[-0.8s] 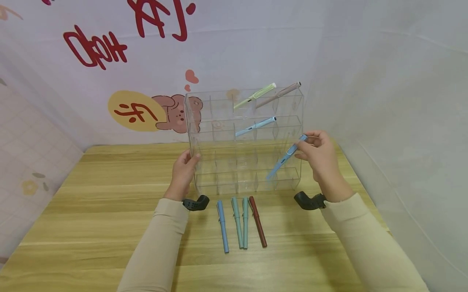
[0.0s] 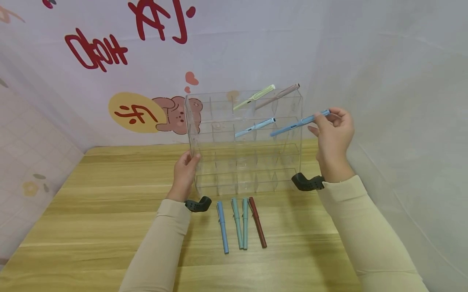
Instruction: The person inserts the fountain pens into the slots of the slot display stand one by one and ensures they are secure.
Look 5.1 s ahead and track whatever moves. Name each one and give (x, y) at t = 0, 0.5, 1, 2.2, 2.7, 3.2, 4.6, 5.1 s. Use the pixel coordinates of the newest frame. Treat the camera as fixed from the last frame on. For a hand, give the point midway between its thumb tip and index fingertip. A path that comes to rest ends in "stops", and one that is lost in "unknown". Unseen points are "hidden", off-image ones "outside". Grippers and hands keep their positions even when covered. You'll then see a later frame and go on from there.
blue fountain pen: (301, 123) (303, 115) (297, 115) (279, 124) stops
right hand: (324, 110) (328, 103) (317, 105) (295, 114) (293, 116) (293, 117) (261, 188) (251, 199)

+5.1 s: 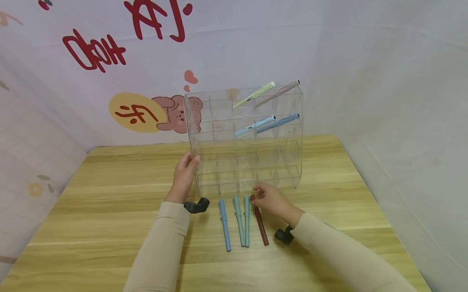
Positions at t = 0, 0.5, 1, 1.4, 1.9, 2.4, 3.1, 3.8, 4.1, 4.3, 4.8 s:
dark red fountain pen: (260, 220) (260, 220) (260, 220) (260, 221) (265, 223) (269, 214) (269, 177) (269, 149) (270, 146) (268, 147) (263, 149)
right hand: (253, 198) (250, 201) (251, 204) (253, 205) (257, 202) (264, 190) (279, 157) (290, 139) (290, 138) (288, 140) (280, 144)

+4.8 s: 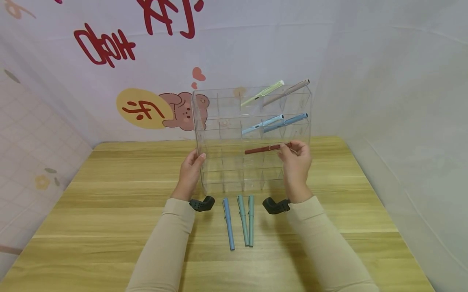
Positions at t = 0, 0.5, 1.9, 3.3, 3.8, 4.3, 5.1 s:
right hand: (287, 144) (281, 145) (282, 151) (250, 196) (248, 200) (247, 203) (248, 204)

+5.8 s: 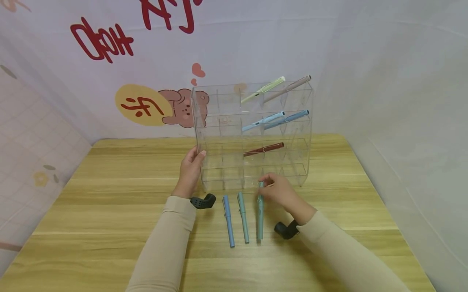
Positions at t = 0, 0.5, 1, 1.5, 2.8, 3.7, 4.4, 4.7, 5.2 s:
teal fountain pen: (261, 211) (270, 194) (285, 175) (299, 155) (292, 144) (285, 147) stops
right hand: (259, 187) (276, 171) (296, 155) (317, 139) (311, 136) (301, 140) (301, 143) (304, 148) (279, 175)

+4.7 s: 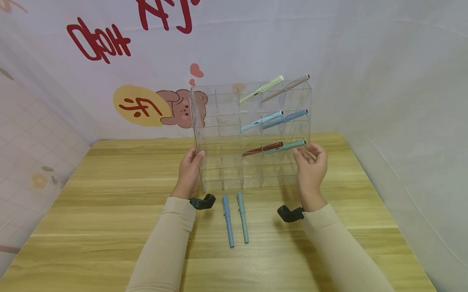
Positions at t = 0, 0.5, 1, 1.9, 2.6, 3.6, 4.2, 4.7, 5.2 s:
teal fountain pen: (244, 217) (244, 217) (244, 217) (244, 217) (243, 217) (244, 218) (247, 212) (252, 203) (263, 187)
right hand: (303, 147) (278, 175) (256, 190) (237, 197) (235, 201) (237, 202) (243, 190) (253, 180) (269, 165)

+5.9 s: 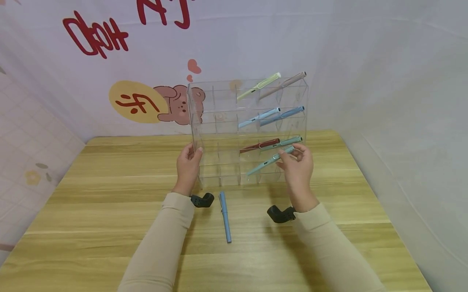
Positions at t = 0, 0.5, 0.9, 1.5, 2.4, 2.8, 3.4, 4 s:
teal fountain pen: (270, 161) (271, 161) (266, 163) (261, 166) (260, 170) stops
right hand: (287, 147) (287, 153) (281, 156) (273, 160) (272, 166) (271, 167) (279, 167) (274, 174)

